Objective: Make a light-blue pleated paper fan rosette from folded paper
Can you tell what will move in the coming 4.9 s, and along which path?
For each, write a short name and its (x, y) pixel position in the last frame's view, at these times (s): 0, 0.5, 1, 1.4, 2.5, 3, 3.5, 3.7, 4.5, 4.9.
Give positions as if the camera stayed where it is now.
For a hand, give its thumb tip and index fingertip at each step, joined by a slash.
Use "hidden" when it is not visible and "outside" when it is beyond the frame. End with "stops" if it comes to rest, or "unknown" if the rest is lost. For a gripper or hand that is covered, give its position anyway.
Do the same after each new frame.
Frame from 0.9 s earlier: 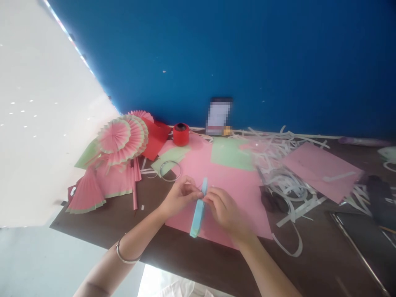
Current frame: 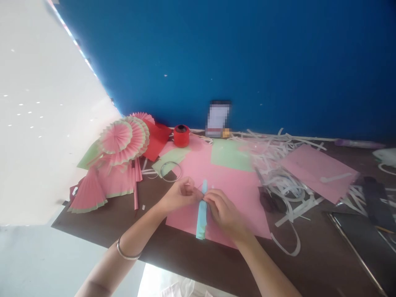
light-blue pleated paper fan: (202, 211) (203, 206) (203, 187) (204, 186) (202, 192) stops
left hand: (202, 196)/(191, 190) (201, 193)/(189, 187) (202, 181)/(193, 177) (204, 178)/(197, 175) (201, 183)/(194, 181) (202, 188)/(197, 183) stops
right hand: (209, 200)/(203, 202) (207, 189)/(206, 197) (205, 174)/(207, 182) (204, 173)/(205, 180) (207, 180)/(205, 184) (208, 181)/(204, 185) (208, 181)/(205, 186) (208, 181)/(205, 185) (208, 186)/(206, 186) (211, 184)/(208, 187)

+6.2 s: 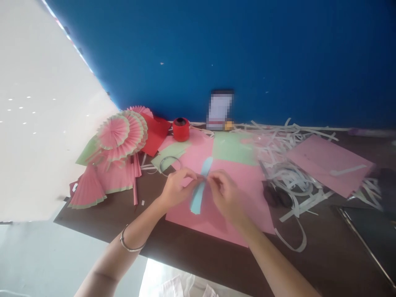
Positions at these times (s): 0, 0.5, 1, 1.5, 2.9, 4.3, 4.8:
light-blue pleated paper fan: (200, 187) (200, 184) (200, 174) (201, 177) (204, 187) (201, 185) (201, 185)
left hand: (198, 180)/(195, 180) (197, 179)/(195, 180) (191, 168)/(184, 170) (196, 174)/(189, 175) (197, 183)/(197, 183) (196, 187)/(196, 194) (197, 185)/(193, 192)
right hand: (211, 178)/(208, 182) (211, 178)/(208, 178) (213, 179)/(212, 174) (210, 184)/(207, 179) (211, 184)/(204, 182) (207, 181)/(203, 181) (208, 182)/(207, 186)

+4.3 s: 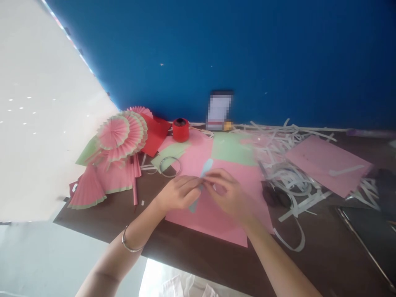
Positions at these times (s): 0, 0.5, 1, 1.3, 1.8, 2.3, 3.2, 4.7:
left hand: (196, 187)/(195, 194) (197, 185)/(193, 192) (196, 180)/(190, 184) (195, 181)/(192, 187) (192, 183)/(191, 189) (194, 183)/(193, 189) (196, 181)/(195, 180) (196, 184)/(197, 187)

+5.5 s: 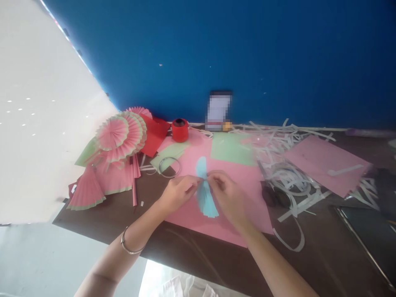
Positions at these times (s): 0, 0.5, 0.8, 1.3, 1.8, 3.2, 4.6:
left hand: (194, 183)/(196, 188) (197, 185)/(201, 189) (200, 185)/(201, 186) (201, 184)/(195, 184) (199, 183)/(193, 188) (201, 183)/(190, 184) (201, 183)/(189, 184)

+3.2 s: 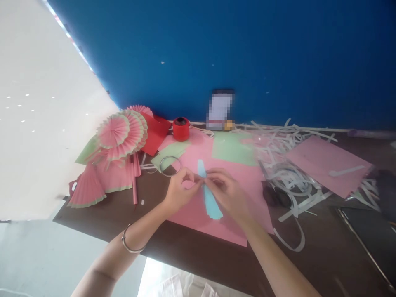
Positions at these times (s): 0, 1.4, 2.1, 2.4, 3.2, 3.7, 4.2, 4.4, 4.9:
left hand: (203, 182)/(191, 183) (203, 182)/(190, 183) (203, 181)/(190, 183) (201, 179)/(190, 184) (201, 179)/(189, 183) (202, 179)/(188, 183) (202, 182)/(185, 180) stops
right hand: (208, 177)/(206, 181) (212, 180)/(207, 185) (209, 177)/(207, 183) (210, 176)/(208, 183) (214, 179)/(209, 179) (209, 181)/(204, 184) (211, 186)/(204, 188) (213, 189)/(200, 185) (208, 183)/(205, 186)

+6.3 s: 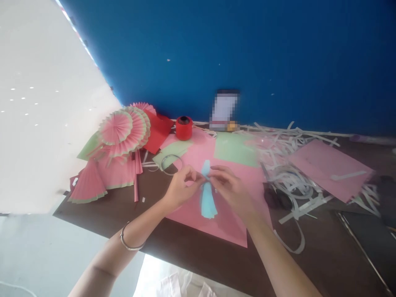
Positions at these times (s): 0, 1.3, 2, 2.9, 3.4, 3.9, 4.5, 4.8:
left hand: (205, 179)/(192, 181) (205, 184)/(197, 188) (204, 181)/(192, 180) (205, 184)/(194, 185) (204, 183)/(193, 187) (204, 184)/(196, 190) stops
right hand: (211, 177)/(208, 179) (211, 177)/(209, 181) (209, 181)/(210, 186) (211, 183)/(210, 188) (210, 182)/(207, 186) (209, 182)/(211, 187) (210, 182)/(209, 187) (209, 184)/(206, 186)

